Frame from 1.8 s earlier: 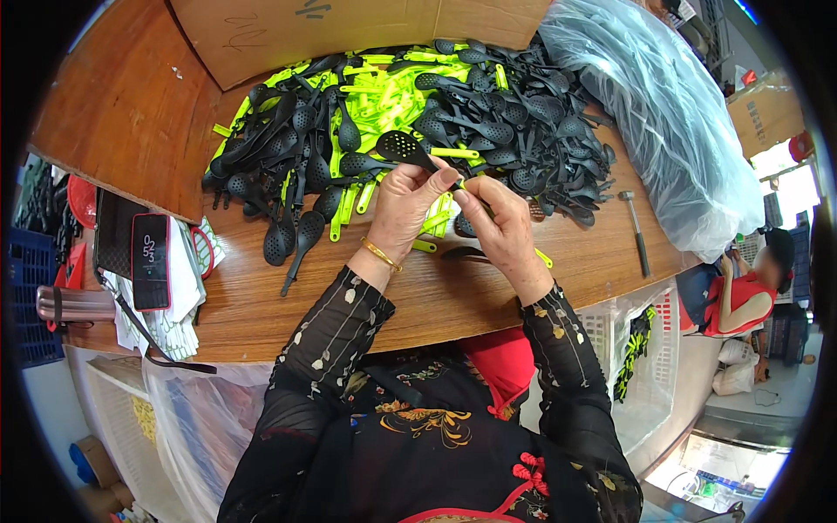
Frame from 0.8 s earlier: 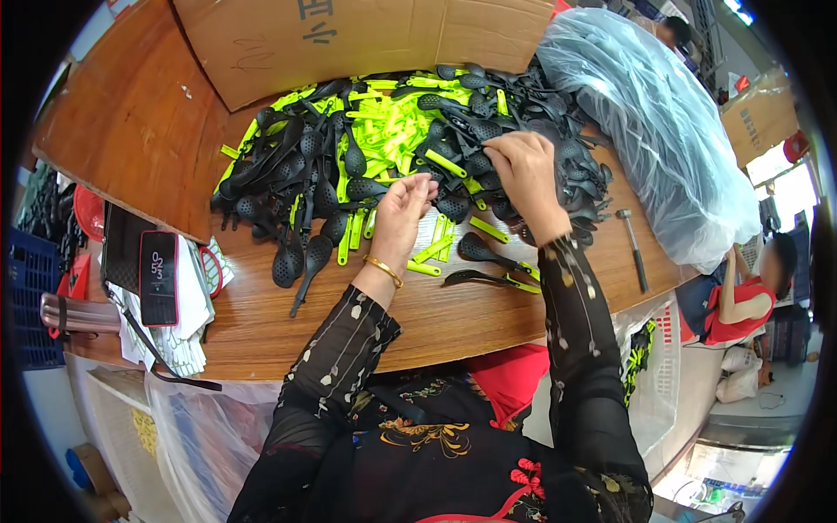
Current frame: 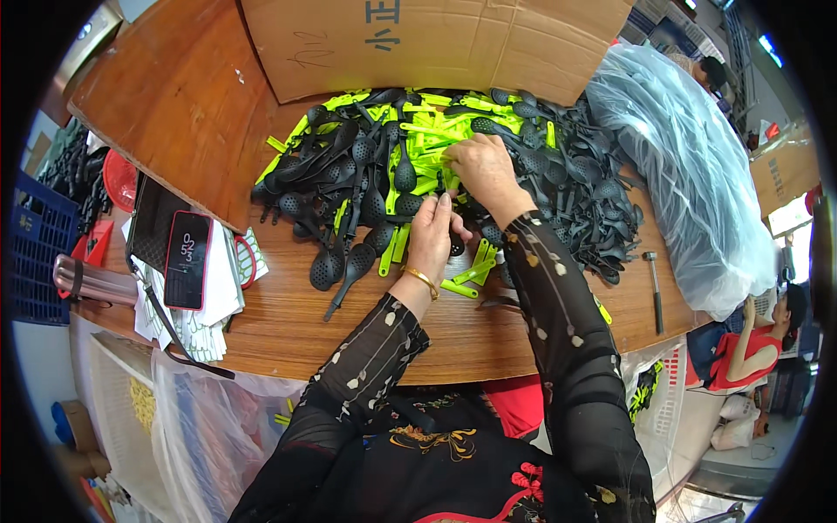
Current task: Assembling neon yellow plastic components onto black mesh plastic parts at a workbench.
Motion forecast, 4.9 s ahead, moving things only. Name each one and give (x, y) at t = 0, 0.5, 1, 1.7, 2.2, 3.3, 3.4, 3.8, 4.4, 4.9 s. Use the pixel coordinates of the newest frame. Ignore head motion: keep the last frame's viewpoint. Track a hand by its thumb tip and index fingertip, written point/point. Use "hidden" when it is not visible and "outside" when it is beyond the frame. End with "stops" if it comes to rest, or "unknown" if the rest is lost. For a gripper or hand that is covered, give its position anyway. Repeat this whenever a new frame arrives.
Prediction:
black slotted spoon: (450, 233) (482, 218) (491, 228) (489, 238) (497, 246) (531, 257) stops
neon yellow handle piece: (451, 157) (487, 197) (516, 215) (522, 222) (513, 237) (565, 287) stops
black slotted spoon: hidden hidden hidden hidden hidden (527, 210) (508, 211) (476, 231) (419, 199) (459, 191)
neon yellow handle piece: hidden hidden hidden hidden hidden hidden hidden hidden (449, 157) (488, 158)
left hand: (446, 192)/(461, 194) (479, 215)/(479, 203) (504, 237)/(505, 226) (510, 249)/(511, 236) (525, 262)/(514, 250) (493, 236)/(493, 228) (487, 229)/(487, 220) (509, 230)/(504, 214) (416, 170)/(417, 160) (467, 192)/(476, 183)
right hand: (458, 165)/(451, 156) (512, 206)/(501, 190) (531, 234)/(536, 227) (534, 243)/(538, 233) (532, 252)/(539, 250) (550, 215)/(545, 205) (547, 212)/(542, 204) (506, 215)/(493, 202) (439, 163)/(453, 157) (503, 167)/(502, 160)

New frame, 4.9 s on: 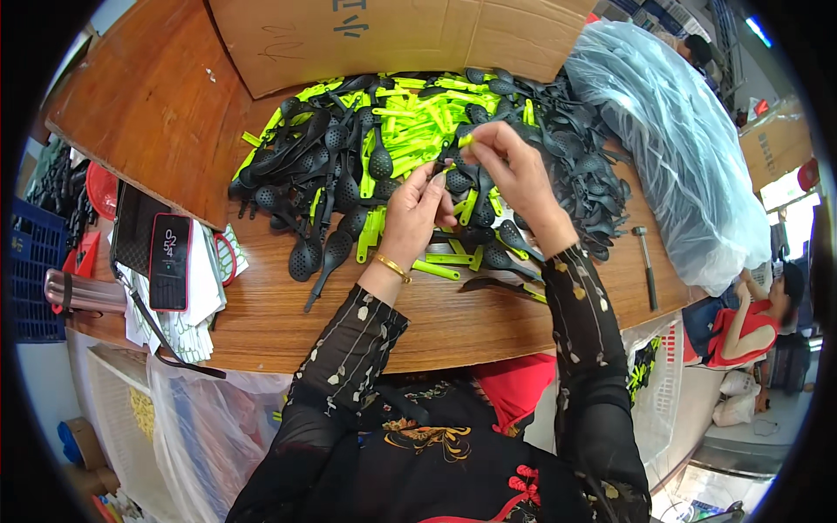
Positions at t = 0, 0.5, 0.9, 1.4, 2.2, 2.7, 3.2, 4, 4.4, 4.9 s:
black slotted spoon: (438, 177) (482, 219) (480, 232) (492, 218) (519, 218) (519, 218) (519, 218) hidden hidden hidden
neon yellow handle piece: (466, 141) (507, 215) (491, 217) (496, 219) (545, 229) (545, 229) (545, 229) hidden hidden hidden
black slotted spoon: hidden hidden hidden hidden hidden (475, 121) (488, 113) (410, 158) (399, 146) (418, 158)
neon yellow handle piece: hidden hidden hidden hidden hidden hidden hidden hidden (450, 99) (484, 134)
left hand: (440, 175)/(451, 165) (502, 238)/(510, 225) (498, 252)/(503, 244) (513, 231)/(499, 220) (462, 160)/(460, 149) (428, 133)/(430, 123) (437, 123)/(431, 120) (417, 133)/(424, 134) (395, 131)/(400, 128) (426, 148)/(420, 136)
right hand: (476, 147)/(475, 139) (541, 230)/(531, 219) (525, 244)/(516, 231) (523, 226)/(523, 220) (513, 144)/(509, 138) (490, 129)/(487, 120) (505, 124)/(501, 116) (449, 156)/(438, 149) (453, 111)/(451, 99) (483, 131)/(478, 129)

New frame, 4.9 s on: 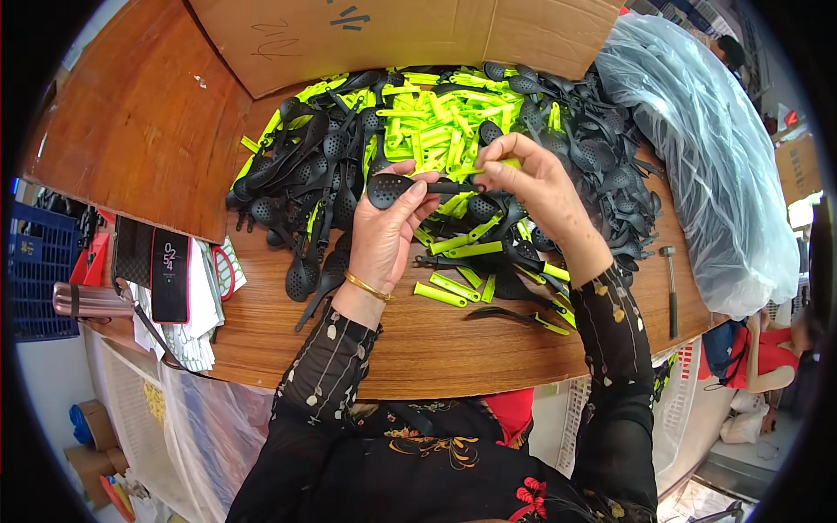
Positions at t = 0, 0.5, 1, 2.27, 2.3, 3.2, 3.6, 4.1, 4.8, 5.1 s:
black slotted spoon: (411, 190) (421, 196) (414, 196) (411, 198) (410, 195) (423, 282) stops
neon yellow handle piece: (490, 166) (487, 195) (480, 189) (471, 216) (467, 213) (443, 294) (476, 287) stops
black slotted spoon: hidden hidden hidden hidden hidden (496, 140) (495, 132) (422, 161) (415, 192) (433, 220)
neon yellow handle piece: hidden hidden hidden hidden hidden hidden hidden hidden (466, 144) (461, 170)
left hand: (417, 183)/(412, 164) (438, 193)/(432, 172) (429, 187)/(422, 170) (455, 205)/(466, 197) (454, 202)/(465, 195) (317, 153)/(341, 136) (446, 201)/(448, 194) (433, 185)/(440, 162) (419, 188)/(431, 174) (441, 203)/(451, 183)
right hand: (489, 163)/(484, 158) (505, 200)/(498, 192) (502, 187)/(492, 177) (483, 215)/(470, 231) (488, 209)/(465, 228) (451, 285)/(457, 277) (509, 143)/(512, 134) (422, 160)/(420, 157) (451, 155)/(450, 144) (454, 178)/(448, 166)

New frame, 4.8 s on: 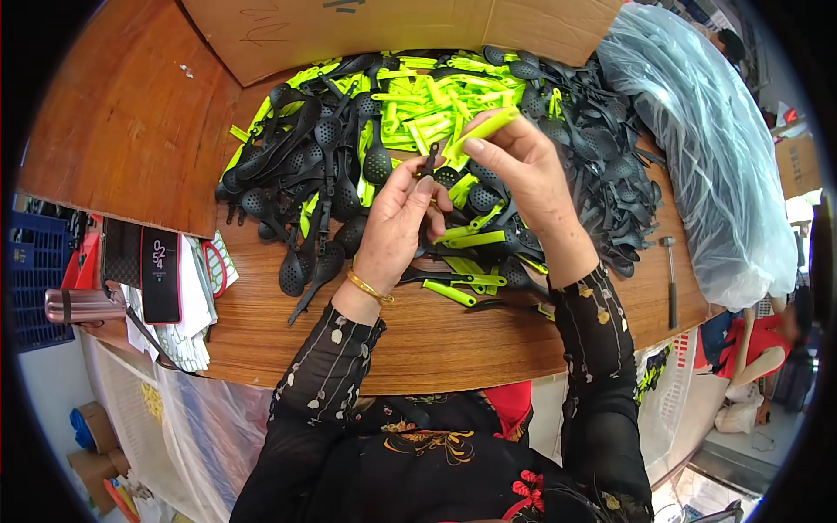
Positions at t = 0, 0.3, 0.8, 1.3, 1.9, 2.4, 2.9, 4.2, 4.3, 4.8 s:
black slotted spoon: (429, 183) (449, 214) (438, 234) (450, 237) (469, 204) (474, 208) (480, 214) (541, 391) (522, 399) (438, 442)
neon yellow handle piece: (484, 131) (478, 160) (478, 153) (502, 155) (501, 164) (501, 174) (511, 187) (542, 303) (521, 310) (437, 344)
left hand: (430, 178)/(443, 162) (454, 194)/(464, 173) (451, 190)/(460, 173) (461, 201)/(475, 199) (471, 206)/(471, 208) (473, 210)/(473, 194) (481, 221)/(484, 207) (533, 330)/(546, 323) (516, 339)/(527, 329) (440, 374)/(459, 363)
right hand: (468, 142)/(466, 130) (470, 168)/(463, 155) (473, 153)/(466, 146) (505, 150)/(488, 154) (507, 162)/(486, 170) (508, 172)/(487, 184) (492, 197)/(490, 193) (606, 306)/(609, 299) (587, 304)/(591, 297) (519, 295)/(521, 292)

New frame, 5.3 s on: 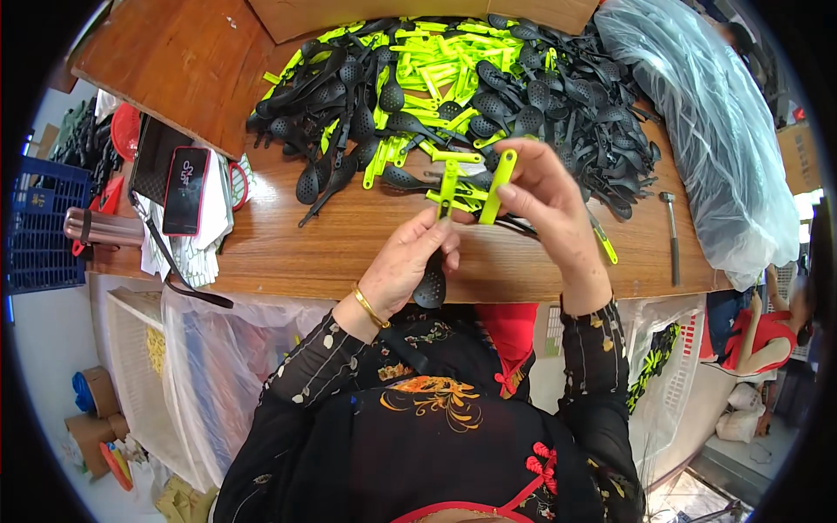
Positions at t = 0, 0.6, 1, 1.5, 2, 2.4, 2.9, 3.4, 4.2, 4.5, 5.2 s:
black slotted spoon: (407, 180) (407, 180) (407, 180) (407, 180) (407, 180) (407, 180) (407, 180) (407, 180) (407, 180) (401, 213) (390, 294)
neon yellow handle piece: hidden hidden hidden hidden hidden hidden hidden hidden (460, 188) (430, 190) (352, 205)
black slotted spoon: (433, 272) (456, 303) (448, 309) (444, 310) (397, 324) (366, 333) (335, 342) hidden hidden hidden hidden
neon yellow handle piece: (449, 188) (473, 221) (468, 230) (470, 224) (497, 237) (490, 247) (353, 326) hidden hidden hidden hidden
neon yellow handle cover: (498, 187) (478, 224) (473, 232) (472, 223) (500, 238) (493, 246) (354, 323) hidden hidden hidden hidden
black slotted spoon with yellow handle: (517, 225) (517, 225) (517, 225) (517, 225) (517, 225) (517, 225) (517, 225) (499, 227) (449, 239) (434, 242) (434, 242)
left hand: (447, 215)/(470, 220) (476, 263)/(494, 246) (470, 266)/(487, 255) (468, 255)/(485, 255) (480, 257)/(489, 231) (474, 269)/(481, 251) (344, 338)/(343, 336) (319, 339)/(314, 342) (421, 247)/(417, 238) (410, 237)/(441, 256) (354, 229)/(374, 212)
right hand: (500, 187)/(497, 144) (484, 224)/(481, 191) (481, 227)/(474, 198) (477, 231)/(478, 191) (491, 248)/(481, 224) (499, 246)/(486, 236) (516, 227)/(513, 211) (508, 234)/(511, 226) (466, 196)/(467, 186) (462, 193)/(452, 184) (399, 148)/(391, 142)

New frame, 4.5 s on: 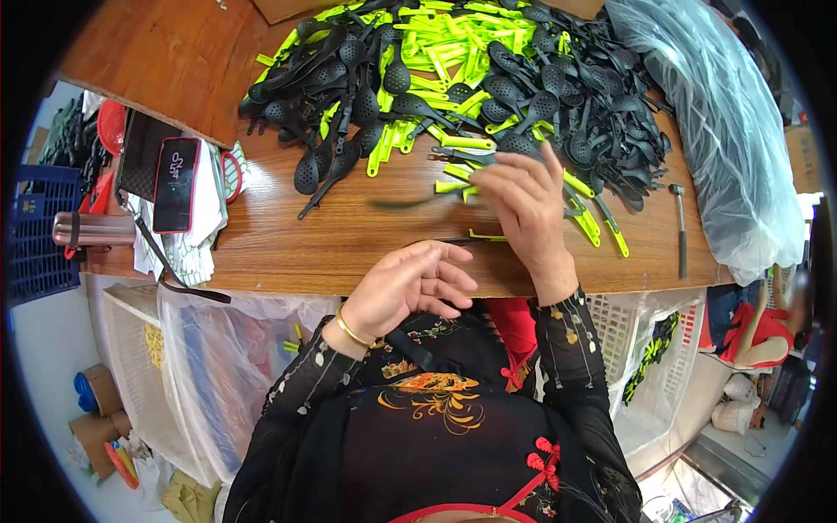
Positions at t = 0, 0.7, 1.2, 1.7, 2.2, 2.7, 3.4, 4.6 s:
black slotted spoon: (408, 203) (388, 291) (392, 282) (414, 326) (423, 328) (430, 310) (402, 335) hidden
neon yellow handle piece: (454, 187) (366, 204) (362, 209) (425, 246) (432, 265) (451, 284) (395, 328) (335, 381)
neon yellow handle cover: hidden (399, 127) (409, 166) (450, 238) (438, 268) (455, 281) (398, 325) (333, 377)
left hand: (430, 240)/(463, 258) (367, 231)/(388, 211) (366, 236)/(386, 210) (419, 289)/(443, 267) (408, 277)/(451, 270) (448, 312)/(458, 277) (394, 334)/(402, 310) (335, 387)/(332, 377)
right hand: (487, 190)/(477, 180) (413, 136)/(404, 129) (417, 165)/(408, 157) (460, 241)/(459, 188) (445, 271)/(438, 226) (452, 286)/(442, 265) (404, 330)/(389, 324) (334, 391)/(325, 376)

